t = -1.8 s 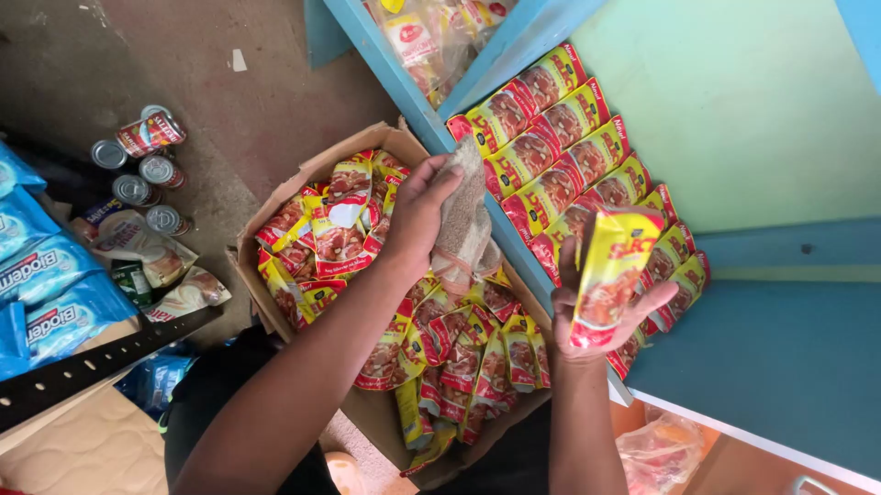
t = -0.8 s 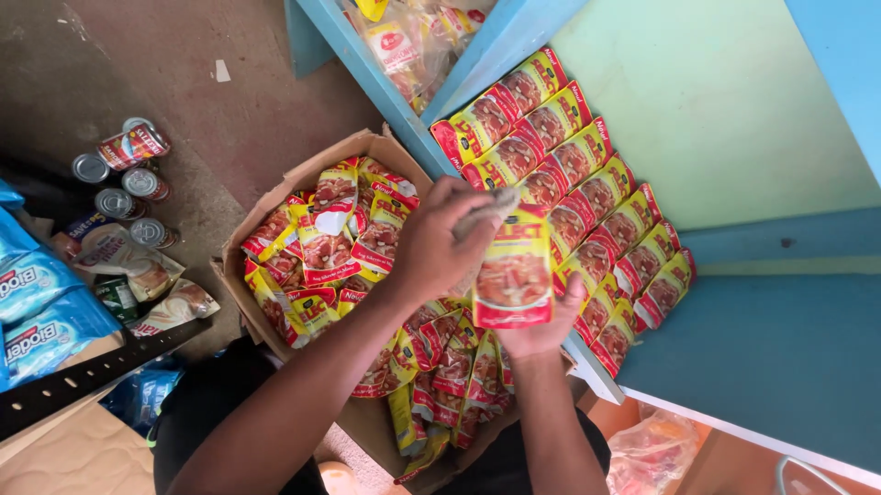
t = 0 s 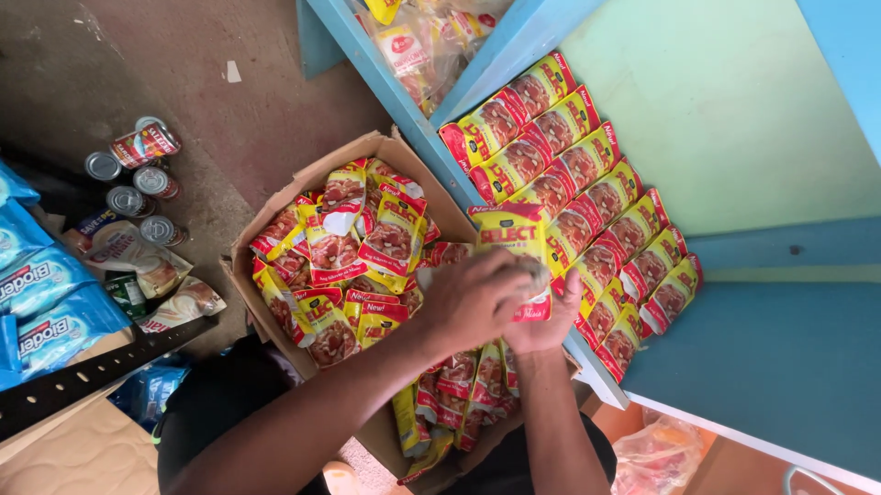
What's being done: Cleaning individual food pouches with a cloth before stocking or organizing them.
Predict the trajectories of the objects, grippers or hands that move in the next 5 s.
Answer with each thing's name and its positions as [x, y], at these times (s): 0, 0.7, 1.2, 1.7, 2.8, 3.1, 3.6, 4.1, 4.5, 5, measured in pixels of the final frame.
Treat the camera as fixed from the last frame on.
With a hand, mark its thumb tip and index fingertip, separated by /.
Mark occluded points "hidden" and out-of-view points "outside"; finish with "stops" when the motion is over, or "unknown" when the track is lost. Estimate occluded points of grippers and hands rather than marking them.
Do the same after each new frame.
yellow and red food pouch: [513, 257] [505, 255] [495, 262] [497, 261] [524, 261] [526, 262] [541, 256] [532, 258] [505, 267] [516, 270]
beige wiping cloth: [530, 276] [529, 286] [509, 269] [517, 286] [481, 275] [482, 276] [493, 302] [490, 295] [464, 260] [482, 258]
left hand: [520, 292]/[527, 277] [523, 295]/[531, 288] [511, 283]/[522, 270] [510, 303]/[522, 280] [488, 264]/[482, 245] [487, 255]/[483, 239] [501, 292]/[494, 272] [495, 290]/[491, 273] [468, 234]/[465, 223] [486, 245]/[484, 230]
right hand: [578, 273]/[519, 247] [571, 264]/[504, 258] [561, 262]/[509, 257] [566, 265]/[507, 263] [570, 282]/[526, 238] [582, 283]/[538, 237] [596, 279]/[552, 235] [583, 274]/[531, 235] [558, 279]/[507, 245] [569, 279]/[520, 242]

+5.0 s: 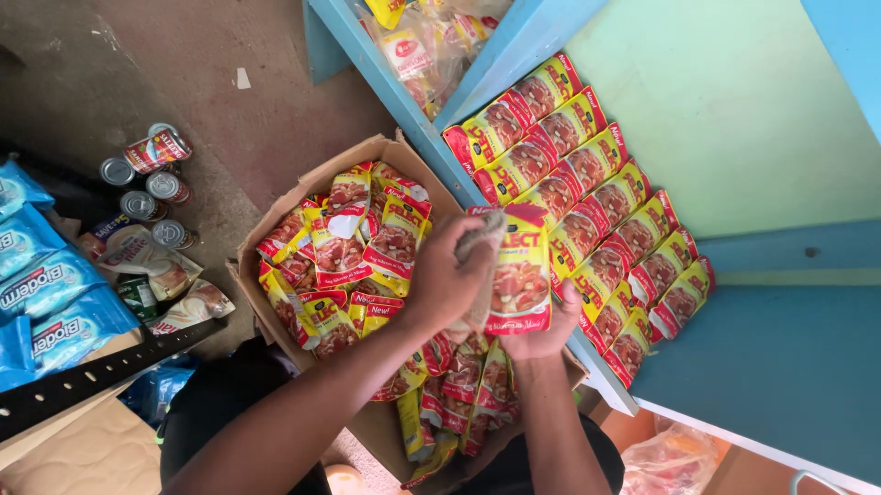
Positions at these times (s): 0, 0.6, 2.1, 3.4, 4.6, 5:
yellow and red food pouch: [518, 271] [531, 263] [489, 269] [478, 284] [476, 311] [479, 284]
beige wiping cloth: [482, 258] [503, 270] [497, 276] [485, 234] [506, 261] [474, 229]
left hand: [486, 245]/[484, 230] [504, 274]/[503, 255] [503, 288]/[508, 267] [477, 247]/[482, 224] [504, 279]/[509, 252] [482, 233]/[473, 208]
right hand: [571, 279]/[521, 242] [590, 273]/[541, 235] [536, 261]/[496, 242] [526, 268]/[485, 241] [471, 308]/[465, 273] [478, 288]/[477, 260]

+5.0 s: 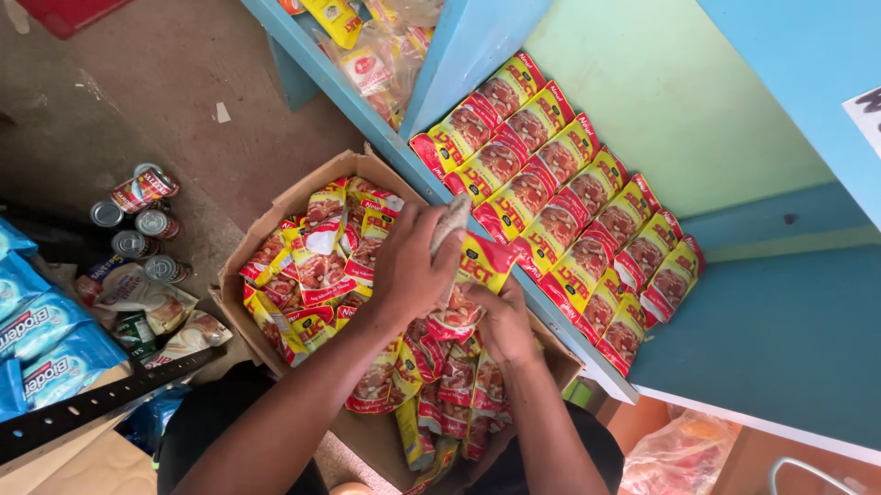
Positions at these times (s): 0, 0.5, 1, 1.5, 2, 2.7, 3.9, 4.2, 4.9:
beige wiping cloth: [452, 231] [451, 234] [453, 235] [448, 246] [448, 244] [458, 244] [466, 246] [460, 240] [474, 246]
left hand: [459, 234]/[448, 210] [458, 239]/[446, 216] [456, 242]/[451, 221] [456, 241]/[446, 219] [455, 240]/[448, 220] [465, 247]/[456, 224] [470, 257]/[468, 231] [466, 244]/[459, 221] [474, 261]/[473, 231]

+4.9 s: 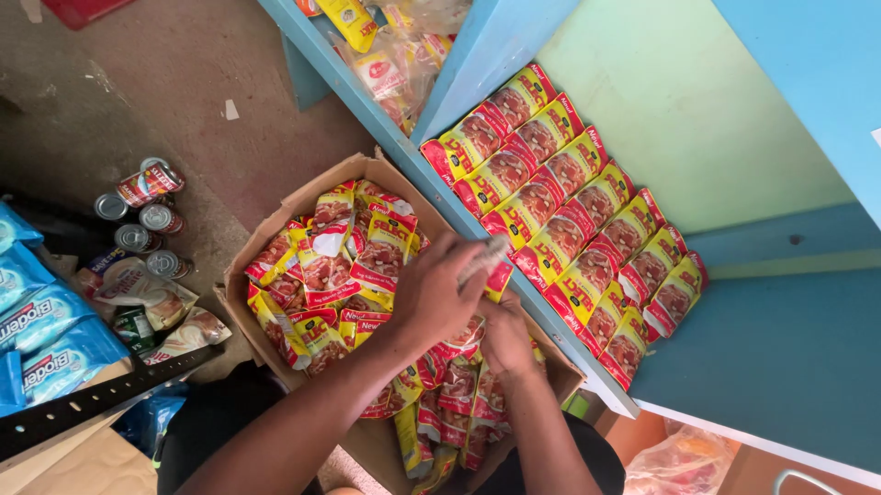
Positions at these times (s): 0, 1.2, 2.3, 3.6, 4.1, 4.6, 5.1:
yellow and red food pouch: [475, 300] [471, 299] [466, 303] [482, 290] [503, 280] [548, 297] [509, 285]
beige wiping cloth: [485, 257] [468, 247] [472, 248] [446, 257] [420, 236] [473, 276] [508, 298]
left hand: [485, 272]/[484, 242] [474, 257]/[470, 228] [476, 260]/[474, 233] [465, 239]/[456, 219] [425, 199]/[414, 183] [487, 255]/[492, 235] [497, 315]/[513, 295]
right hand: [471, 297]/[462, 280] [468, 302]/[464, 278] [466, 305]/[457, 292] [497, 277]/[480, 264] [525, 268]/[507, 256] [546, 267]/[503, 244] [536, 260]/[492, 265]

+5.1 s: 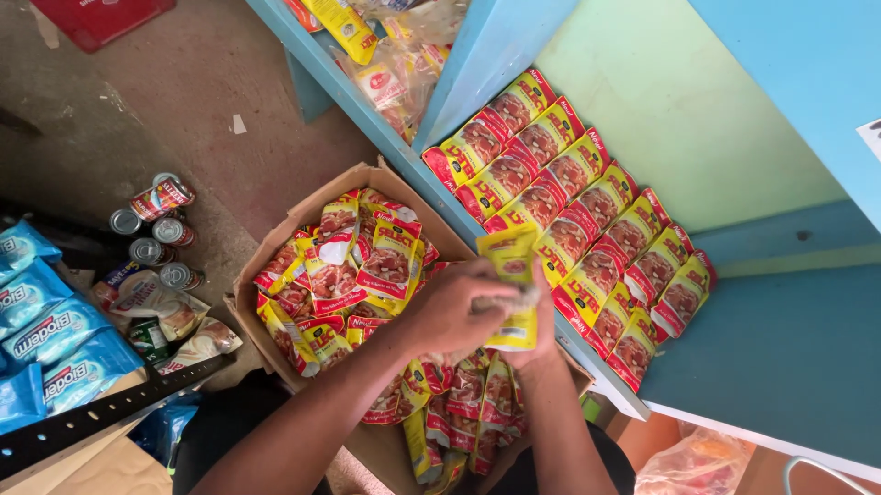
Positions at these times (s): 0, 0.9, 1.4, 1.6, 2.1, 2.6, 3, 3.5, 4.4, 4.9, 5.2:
yellow and red food pouch: [511, 286] [521, 284] [509, 296] [541, 286] [512, 297] [551, 286] [508, 300] [513, 297] [511, 302] [495, 317] [502, 301]
beige wiping cloth: [509, 298] [515, 332] [490, 262] [492, 317] [469, 280] [494, 312] [467, 260] [483, 257] [464, 240] [494, 256] [463, 251]
left hand: [499, 316]/[515, 296] [500, 349]/[528, 330] [488, 279]/[496, 248] [504, 301]/[507, 275] [474, 262]/[473, 235] [501, 304]/[504, 276] [470, 261]/[471, 232] [479, 275]/[488, 246] [463, 254]/[468, 220] [485, 279]/[496, 250] [459, 269]/[471, 247]
right hand: [538, 260]/[494, 266] [556, 260]/[498, 253] [538, 282]/[496, 261] [573, 281]/[517, 229] [542, 290]/[509, 261] [587, 284]/[546, 224] [531, 298]/[504, 267] [539, 295]/[510, 265] [539, 299]/[508, 267] [509, 306]/[482, 286] [524, 298]/[496, 276]

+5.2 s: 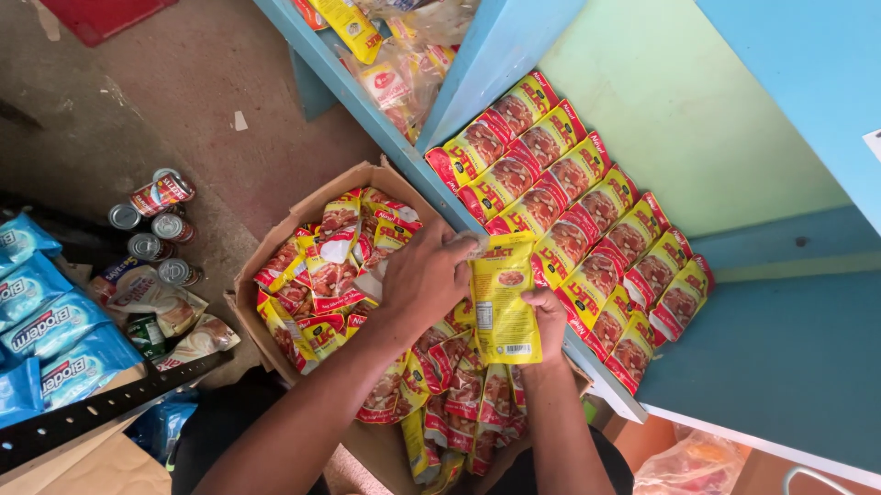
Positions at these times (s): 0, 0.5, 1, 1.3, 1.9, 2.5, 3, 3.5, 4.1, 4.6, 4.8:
yellow and red food pouch: [505, 298] [497, 308] [496, 311] [498, 302] [518, 294] [545, 291] [525, 268] [571, 273] [566, 271] [554, 266] [542, 255]
beige wiping cloth: [468, 247] [499, 271] [491, 266] [512, 302] [483, 256] [505, 293] [489, 300] [509, 291] [516, 291] [504, 290] [482, 275]
left hand: [464, 265]/[476, 243] [491, 293]/[509, 280] [491, 286]/[503, 262] [501, 325]/[521, 308] [481, 273]/[490, 241] [522, 345]/[515, 280] [500, 299]/[510, 278] [517, 306]/[516, 280] [507, 324]/[524, 303] [502, 342]/[521, 322] [481, 317]/[502, 294]
right hand: [527, 295]/[499, 273] [525, 276]/[487, 267] [541, 271]/[480, 261] [544, 267]/[488, 269] [570, 268]/[518, 247] [591, 278]/[544, 252] [561, 269]/[530, 249] [584, 271]/[571, 249] [522, 251]/[507, 230] [514, 245]/[495, 232] [549, 253]/[532, 238]

